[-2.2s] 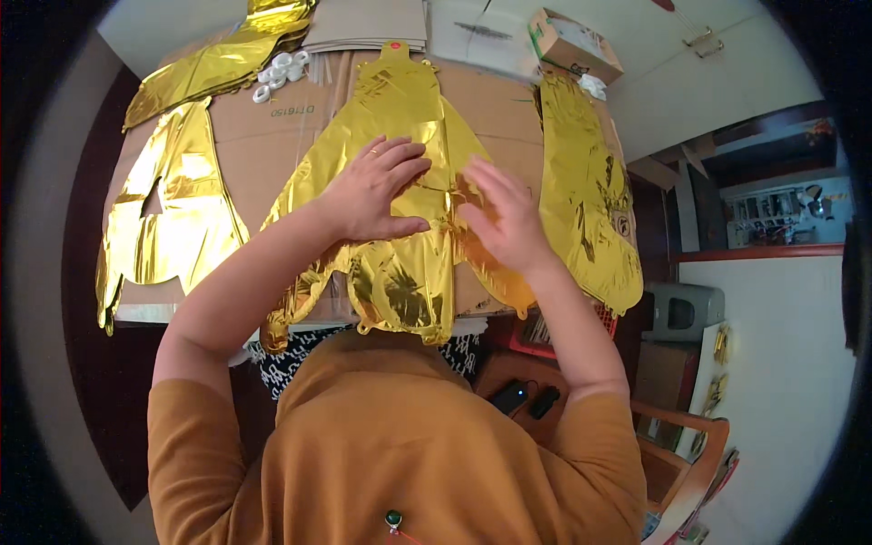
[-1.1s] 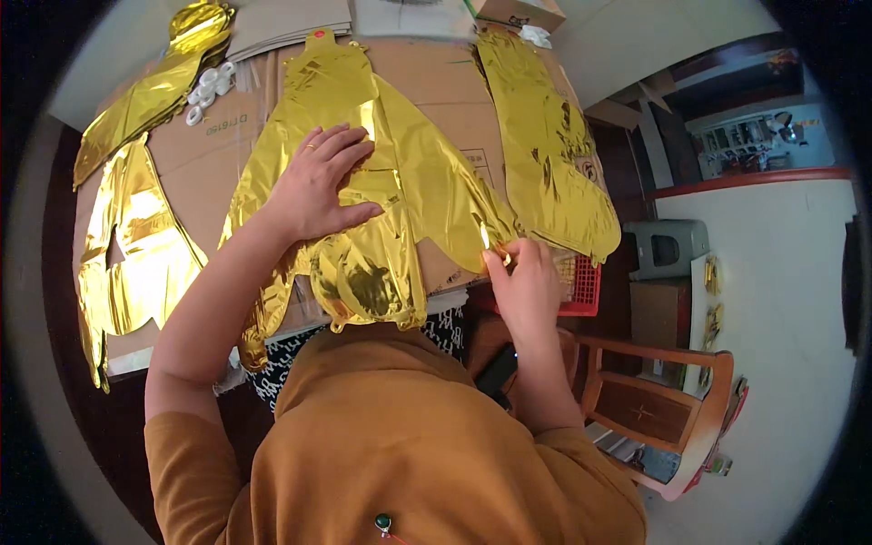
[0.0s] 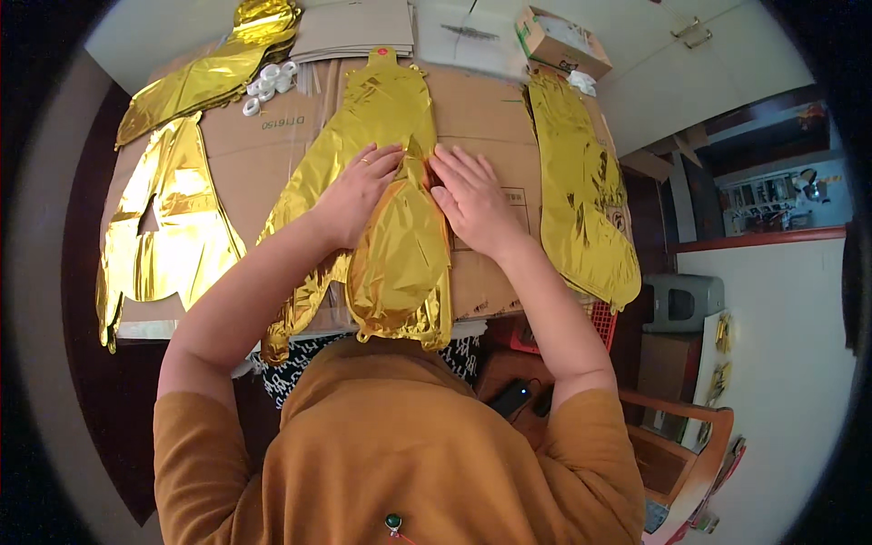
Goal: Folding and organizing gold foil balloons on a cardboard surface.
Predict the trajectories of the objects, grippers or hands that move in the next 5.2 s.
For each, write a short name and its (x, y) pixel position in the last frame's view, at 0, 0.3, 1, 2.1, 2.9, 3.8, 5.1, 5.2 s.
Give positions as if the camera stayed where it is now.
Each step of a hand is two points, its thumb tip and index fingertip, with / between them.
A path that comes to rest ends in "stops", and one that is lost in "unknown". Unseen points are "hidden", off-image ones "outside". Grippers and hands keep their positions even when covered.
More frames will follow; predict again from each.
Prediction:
gold foil balloon with red stickers: (395, 202) (396, 201) (394, 198) (389, 203) (368, 213) (390, 201) stops
left hand: (397, 218)/(412, 168) (398, 219)/(413, 168) (383, 182)/(402, 146) (427, 142)/(435, 121) (284, 269)/(279, 282) (384, 332)/(377, 315) (350, 215)/(358, 177) (349, 214)/(358, 177)
right hand: (436, 189)/(436, 156) (434, 194)/(434, 158) (432, 201)/(431, 162) (453, 296)/(449, 240) (414, 222)/(427, 165) (419, 221)/(422, 164) (388, 238)/(377, 209) (366, 270)/(351, 240)

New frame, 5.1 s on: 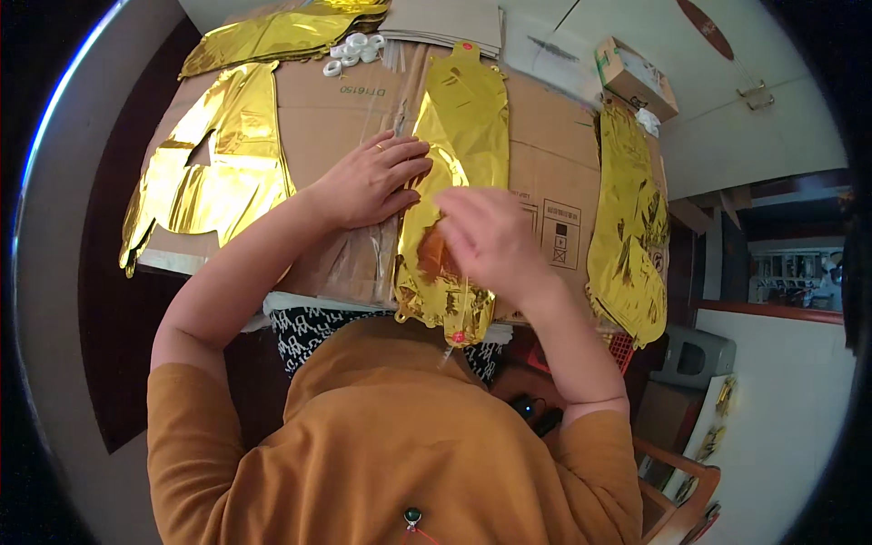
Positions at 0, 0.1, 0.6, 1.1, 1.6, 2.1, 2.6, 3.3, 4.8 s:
gold foil balloon with red stickers: (456, 184) (455, 185) (454, 185) (451, 197) (464, 182) (459, 183) (454, 181) (454, 227) (454, 227)
grey cardboard backing card: hidden hidden hidden hidden (453, 23) (461, 17) (456, 18) (467, 150) (464, 168)
left hand: (410, 196)/(427, 161) (410, 195)/(426, 161) (413, 146)/(421, 120) (414, 147)/(417, 122) (422, 161)/(424, 131) (417, 154)/(416, 127) (417, 155)/(417, 125) (404, 162)/(405, 152) (429, 188)/(450, 175)
right hand: (448, 225)/(443, 195) (418, 252)/(409, 219) (405, 282)/(401, 240) (436, 146)/(435, 128) (496, 44)/(506, 48) (503, 30)/(511, 37) (518, 26)/(518, 29) (540, 172)/(537, 178) (485, 384)/(482, 377)

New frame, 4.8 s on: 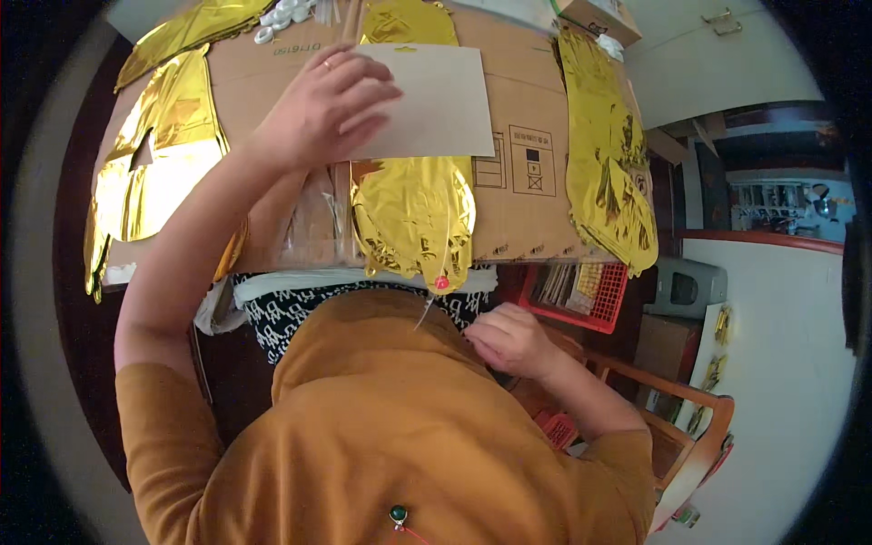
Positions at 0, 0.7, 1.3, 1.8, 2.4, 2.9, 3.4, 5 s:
gold foil balloon with red stickers: (413, 177) (417, 179) (405, 183) (407, 187) (421, 212) (421, 215) (423, 153) (419, 124)
grey cardboard backing card: (413, 102) (409, 104) (409, 104) (407, 108) (414, 131) (413, 132) (410, 105) (410, 115)
left hand: (378, 131)/(398, 111) (254, 378)/(251, 375) (248, 331)/(248, 306) (368, 130)/(380, 117) (392, 172)/(431, 166) (392, 177)/(441, 175) (391, 183)/(434, 159) (412, 266)/(429, 180)
right hand: (477, 337)/(472, 330) (486, 271)/(460, 232) (458, 271)/(447, 246) (449, 272)/(440, 254) (472, 295)/(462, 281) (471, 297)/(462, 282) (482, 151)/(475, 133) (459, 232)/(462, 183)

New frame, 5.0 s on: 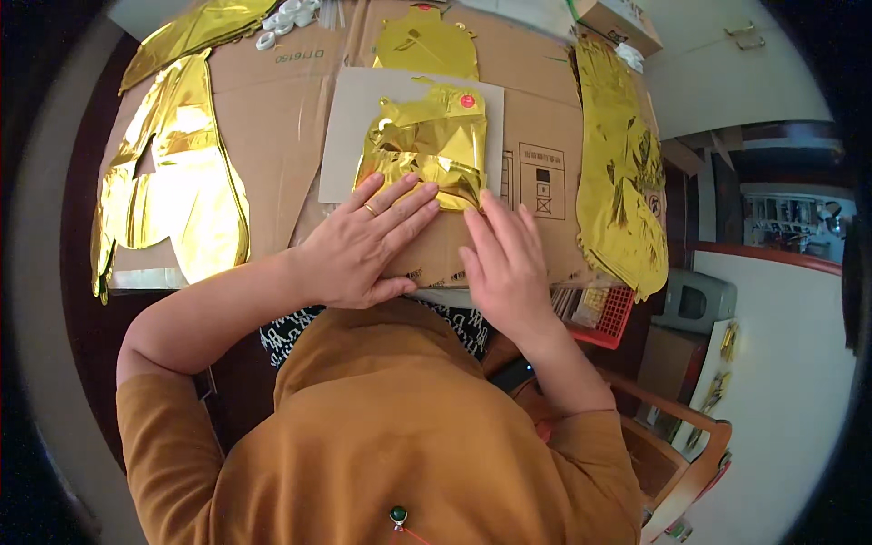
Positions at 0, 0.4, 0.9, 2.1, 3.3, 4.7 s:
gold foil balloon with red stickers: (426, 139) (429, 139) (427, 127) (416, 127) (409, 116) (408, 129)
grey cardboard backing card: (411, 136) (411, 136) (411, 136) (408, 132) (540, 81) (540, 81)
left hand: (413, 285)/(434, 200) (380, 247)/(371, 160) (470, 257)/(469, 168) (472, 254)/(481, 178) (340, 200)/(326, 175) (353, 222)/(332, 203)
right hand: (462, 254)/(466, 206) (448, 259)/(456, 206) (451, 253)/(454, 201) (486, 85)/(491, 82) (531, 174)/(538, 171) (455, 204)/(466, 207)

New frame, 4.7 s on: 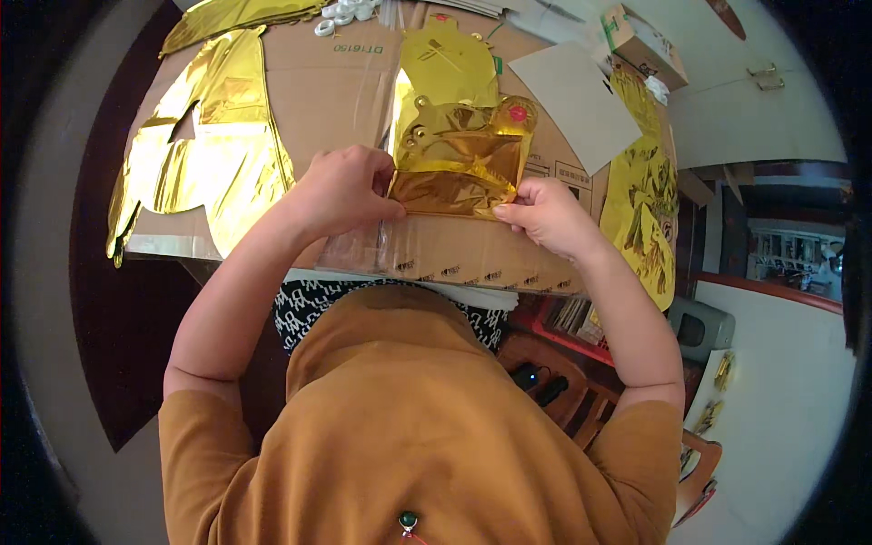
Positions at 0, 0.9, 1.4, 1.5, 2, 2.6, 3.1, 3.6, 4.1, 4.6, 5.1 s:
gold foil balloon with red stickers: (456, 134) (448, 133) (439, 133) (437, 132) (428, 133) (475, 151) (472, 155) (464, 155) (457, 153) (448, 147) (456, 146)
left hand: (396, 214)/(376, 194) (387, 208)/(369, 201) (383, 213)/(358, 209) (383, 213)/(357, 211) (378, 216)/(356, 217) (406, 230)/(385, 226) (408, 243)/(386, 236) (401, 243)/(380, 240) (398, 243)/(383, 225) (473, 287)/(504, 218) (470, 292)/(497, 228)
right hand: (492, 209)/(500, 213) (499, 227)/(504, 217) (496, 219)/(505, 218) (494, 218)/(505, 219) (488, 209)/(501, 215) (509, 249)/(513, 256) (514, 263)/(524, 265) (508, 254)/(516, 261) (509, 251)/(521, 256) (505, 247)/(514, 257) (505, 256)/(514, 243)

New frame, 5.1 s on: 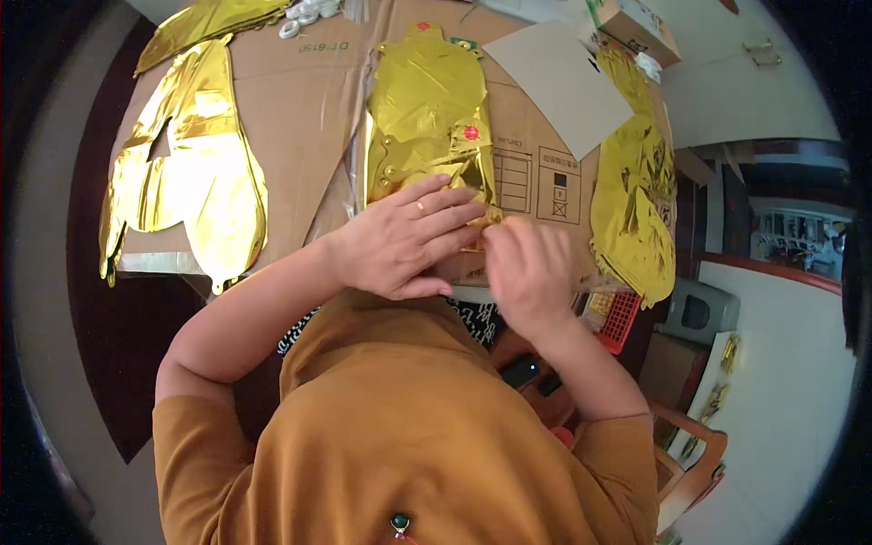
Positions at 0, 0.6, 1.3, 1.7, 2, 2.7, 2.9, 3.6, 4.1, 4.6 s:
gold foil balloon with red stickers: (428, 139) (428, 140) (437, 165) (435, 137) (436, 132) (436, 138) (441, 135) (434, 132) (428, 128) (424, 130)
left hand: (451, 291)/(477, 222) (452, 262)/(485, 225) (457, 154)/(500, 102) (420, 295)/(439, 243) (394, 269)/(402, 208) (377, 118)/(389, 84) (390, 184)/(400, 137) (407, 207)/(400, 145) (412, 235)/(421, 209) (387, 207)/(372, 163)
right hand: (488, 251)/(497, 237) (447, 286)/(454, 251) (443, 286)/(453, 244) (475, 263)/(467, 239) (462, 263)/(457, 237) (399, 277)/(389, 238) (410, 276)/(394, 240) (484, 229)/(496, 220) (481, 225)/(486, 208) (456, 131)/(468, 131)

